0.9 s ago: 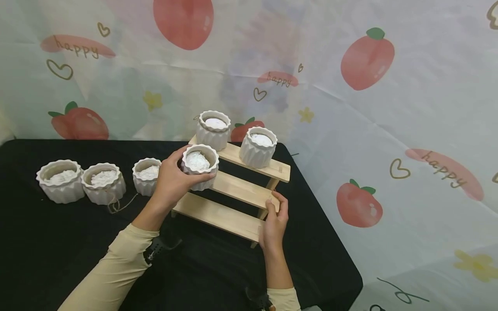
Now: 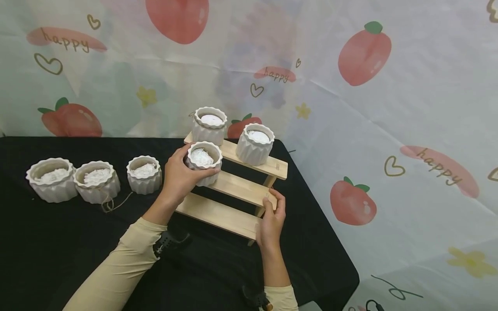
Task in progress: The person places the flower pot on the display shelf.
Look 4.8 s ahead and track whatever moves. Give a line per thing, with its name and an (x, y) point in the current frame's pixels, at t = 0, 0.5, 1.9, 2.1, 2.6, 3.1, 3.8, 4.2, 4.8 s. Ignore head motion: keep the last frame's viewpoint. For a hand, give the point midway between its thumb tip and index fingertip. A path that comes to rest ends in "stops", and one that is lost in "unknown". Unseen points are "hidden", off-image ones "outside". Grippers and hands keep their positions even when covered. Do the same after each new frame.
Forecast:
left hand: (217, 156) (217, 159) (218, 162) (218, 161) (218, 161) (215, 162) (175, 166) (147, 166) (115, 171)

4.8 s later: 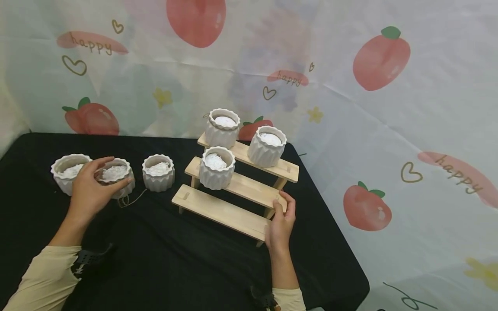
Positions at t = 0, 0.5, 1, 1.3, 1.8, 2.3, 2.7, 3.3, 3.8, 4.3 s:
left hand: (131, 169) (118, 171) (84, 165) (74, 167) (78, 168) (84, 167) (84, 167) (83, 168) (76, 168) (73, 159)

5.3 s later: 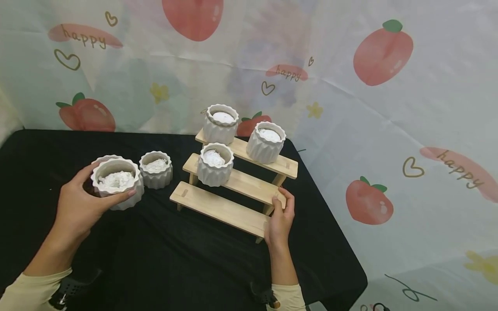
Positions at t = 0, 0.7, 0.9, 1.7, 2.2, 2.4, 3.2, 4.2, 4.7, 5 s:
white ribbed ceramic flower pot: (118, 184) (164, 196) (180, 200) (231, 202) (248, 199) (252, 196) (257, 183) (258, 179) stops
left hand: (130, 177) (176, 193) (192, 198) (242, 200) (262, 197) (265, 195) (268, 178) (268, 173) stops

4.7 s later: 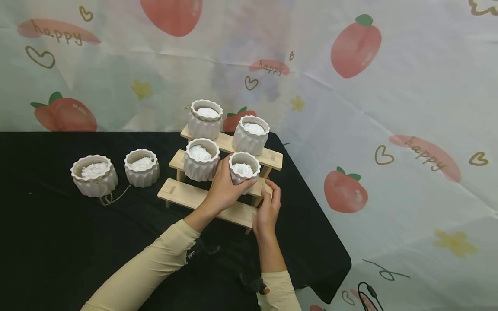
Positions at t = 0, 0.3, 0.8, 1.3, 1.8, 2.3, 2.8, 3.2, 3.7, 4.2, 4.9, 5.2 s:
left hand: (253, 167) (253, 166) (252, 168) (242, 182) (161, 154) (83, 147) (92, 163) (101, 166) (106, 173) (110, 173) (108, 171) (103, 169)

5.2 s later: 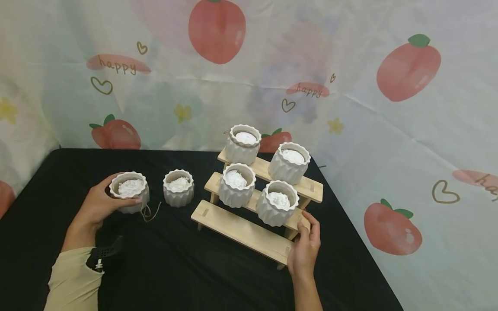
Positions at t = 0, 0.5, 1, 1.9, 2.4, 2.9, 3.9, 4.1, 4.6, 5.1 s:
white ribbed flower pot with twine: (130, 192) (129, 187) (139, 187) (174, 197) (193, 202) (199, 205) (203, 207) stops
left hand: (143, 186) (142, 182) (152, 182) (186, 192) (206, 200) (212, 202) (216, 205) stops

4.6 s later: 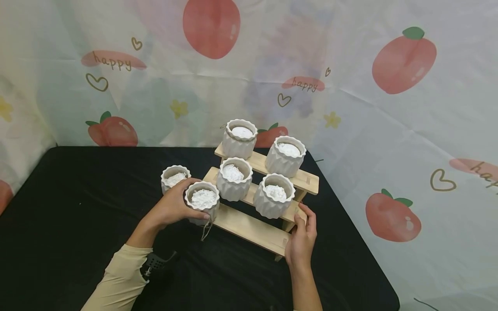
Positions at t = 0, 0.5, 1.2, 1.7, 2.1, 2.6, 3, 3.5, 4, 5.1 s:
left hand: (216, 200) (216, 200) (215, 200) (216, 199) (217, 199) (218, 198) (208, 191) (184, 178) (167, 174) (185, 183)

